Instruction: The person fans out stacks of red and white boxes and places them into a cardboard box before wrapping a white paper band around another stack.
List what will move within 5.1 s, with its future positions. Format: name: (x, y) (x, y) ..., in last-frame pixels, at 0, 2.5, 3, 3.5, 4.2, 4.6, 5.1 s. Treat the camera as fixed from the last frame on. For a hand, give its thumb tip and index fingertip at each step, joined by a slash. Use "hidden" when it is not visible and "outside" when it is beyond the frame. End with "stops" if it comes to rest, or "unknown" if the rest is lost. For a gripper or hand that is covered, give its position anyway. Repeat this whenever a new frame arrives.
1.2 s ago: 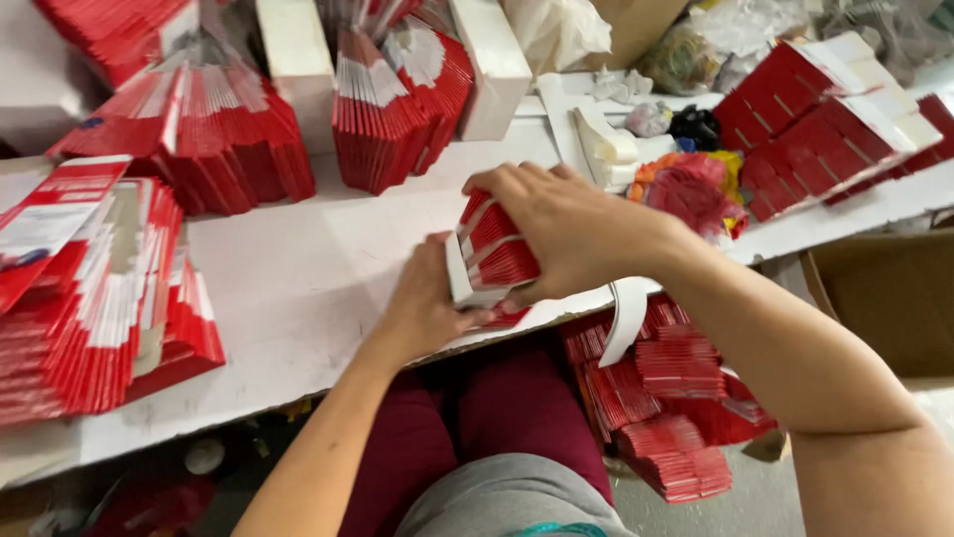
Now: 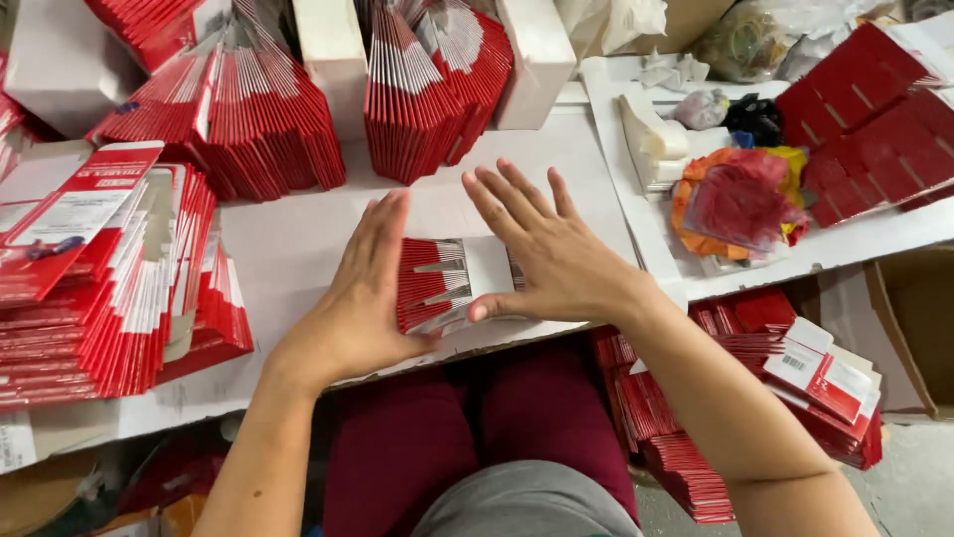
left hand: (436, 343)/(405, 187) (613, 304)/(597, 269) (580, 316)/(572, 303) (639, 271)/(617, 218) outside outside outside

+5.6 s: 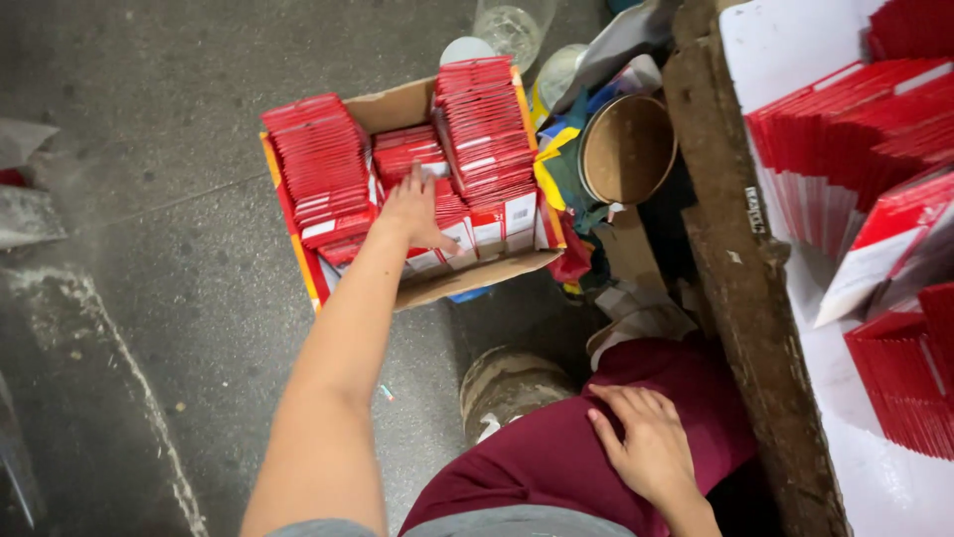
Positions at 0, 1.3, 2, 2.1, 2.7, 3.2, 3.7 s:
large stack of flat red and white cartons: (435, 209) outside outside outside outside outside outside
left hand: (456, 255)/(429, 165) (546, 387)/(615, 249) outside outside outside outside outside
right hand: (593, 413)/(595, 388) outside/(815, 514) outside outside outside outside outside

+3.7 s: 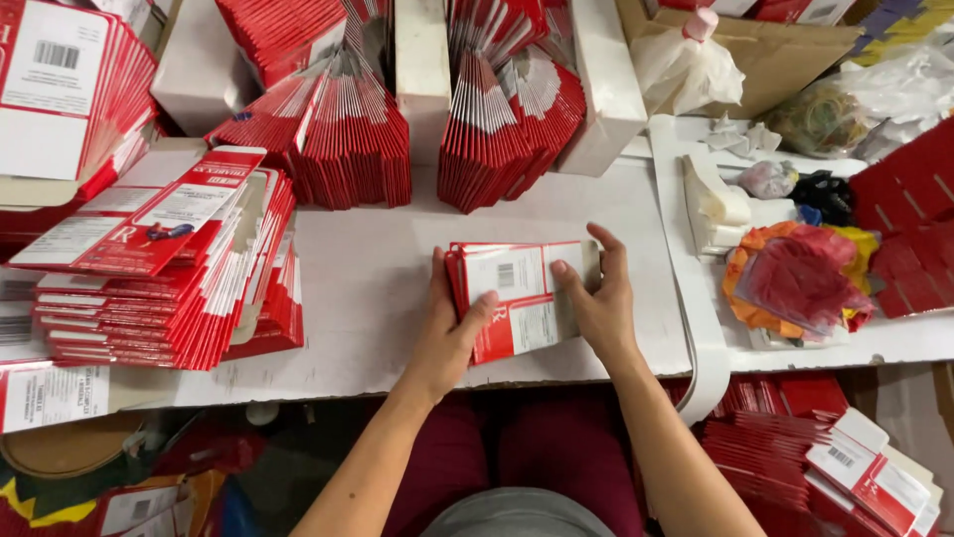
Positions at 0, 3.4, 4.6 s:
large stack of flat red and white cartons: (516, 298) (506, 290) (539, 310)
left hand: (495, 296)/(441, 255) (477, 392)/(431, 340) (522, 352)/(482, 257)
right hand: (556, 262)/(585, 230) (558, 286)/(567, 259) (564, 293)/(616, 240)

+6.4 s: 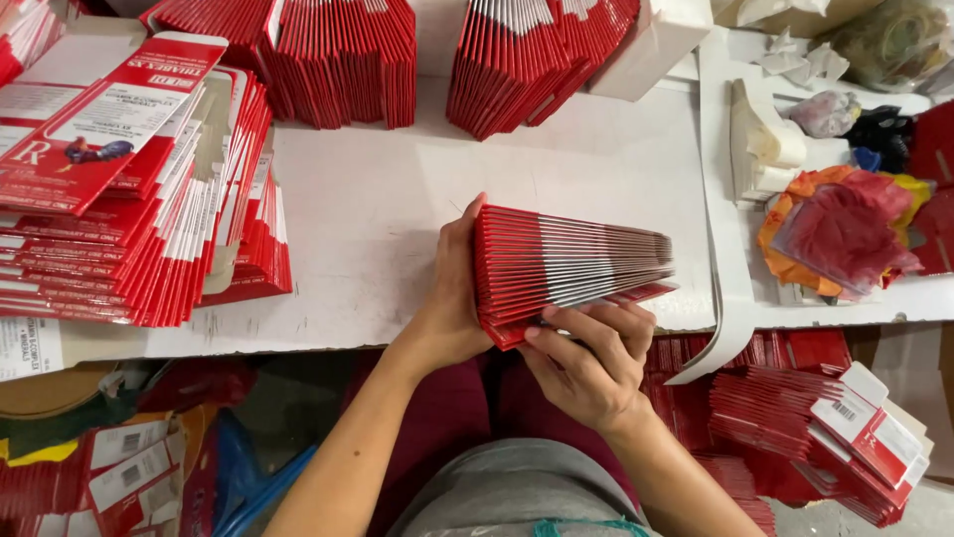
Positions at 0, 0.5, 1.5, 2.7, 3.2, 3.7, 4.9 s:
left hand: (541, 328)/(478, 197) (542, 325)/(473, 194) (543, 332)/(477, 205) (547, 333)/(479, 204) (544, 329)/(481, 205) (546, 331)/(482, 203) (499, 325)/(489, 222)
right hand: (516, 336)/(531, 334) (515, 337)/(527, 340) (521, 343)/(532, 340) (512, 349)/(520, 329) (511, 345)/(519, 329) (511, 344)/(516, 304) (512, 352)/(519, 305)

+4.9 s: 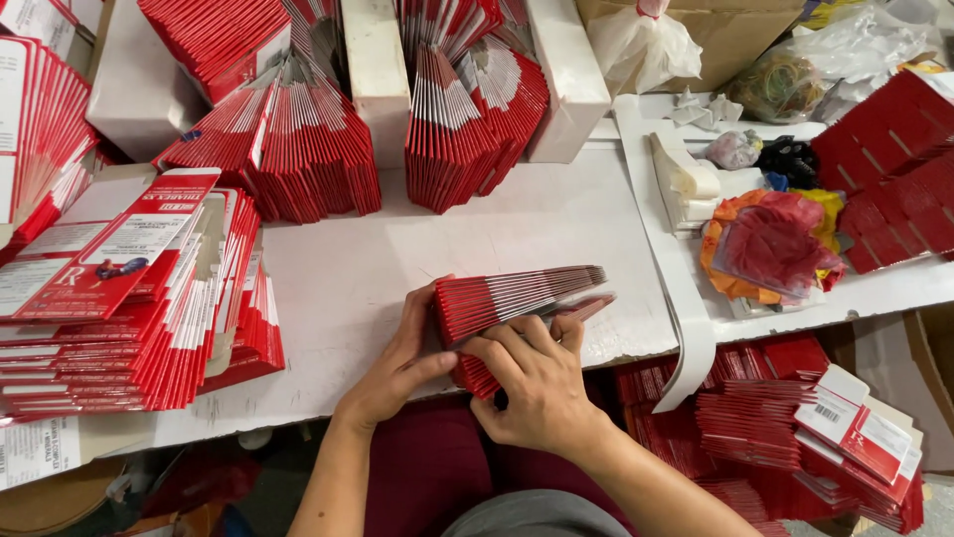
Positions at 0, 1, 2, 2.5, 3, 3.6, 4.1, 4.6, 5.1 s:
large stack of flat red and white cartons: (507, 297) (481, 289) (467, 288) stops
small stack of flat red and white cartons: (499, 362) (496, 361) (502, 361) (500, 360) (501, 359) (503, 358) (508, 357) (538, 355) (655, 281)
left hand: (457, 366)/(443, 280) (454, 333)/(428, 285) (454, 339)/(411, 282) (460, 334)/(413, 281) (458, 335)/(412, 278) (455, 339)/(416, 284) (460, 336)/(418, 277) (461, 331)/(418, 279) (451, 330)/(414, 282)
right hand: (477, 390)/(470, 345) (488, 377)/(469, 339) (490, 378)/(478, 343) (486, 382)/(476, 345) (487, 379)/(477, 345) (503, 375)/(488, 348) (502, 380)/(482, 334) (562, 373)/(557, 329) (693, 254)/(723, 230)

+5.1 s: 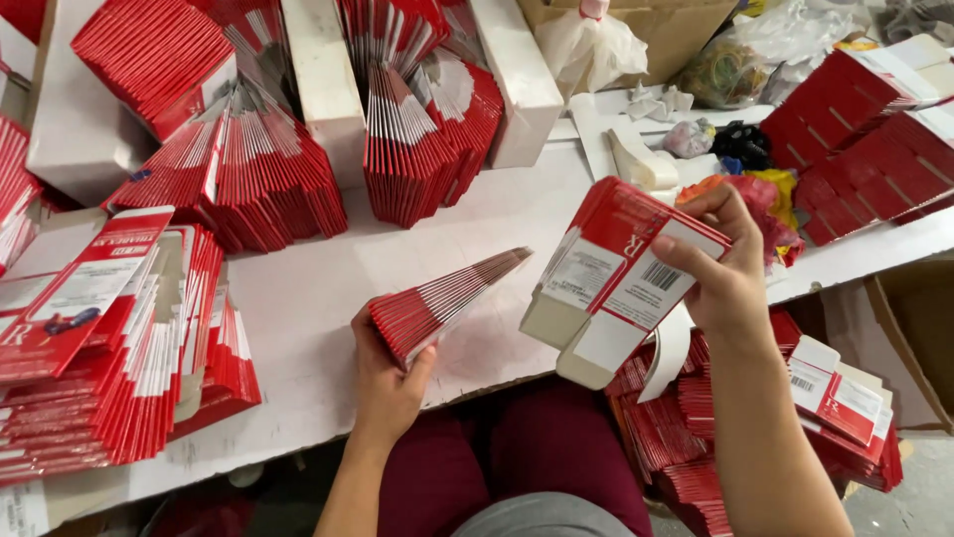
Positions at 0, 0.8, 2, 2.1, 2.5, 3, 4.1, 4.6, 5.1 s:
large stack of flat red and white cartons: (440, 303) (410, 303) (359, 296) stops
small stack of flat red and white cartons: (623, 276) (592, 268) (508, 329) (478, 299) (472, 318) (475, 322) (477, 327) (480, 331) (530, 322)
left hand: (428, 345)/(385, 300) (411, 337)/(361, 308) (512, 350)/(501, 315) (497, 326)/(481, 300) (485, 324)/(463, 303) (485, 323)/(467, 304) (484, 323)/(468, 305) (486, 324)/(470, 307) (504, 336)/(477, 305)
right hand: (656, 246)/(683, 219) (659, 256)/(650, 231) (537, 359)/(551, 279) (527, 336)/(561, 264) (528, 326)/(546, 298) (521, 340)/(548, 328) (520, 349)/(544, 307) (521, 351)/(548, 314) (573, 329)/(552, 280)

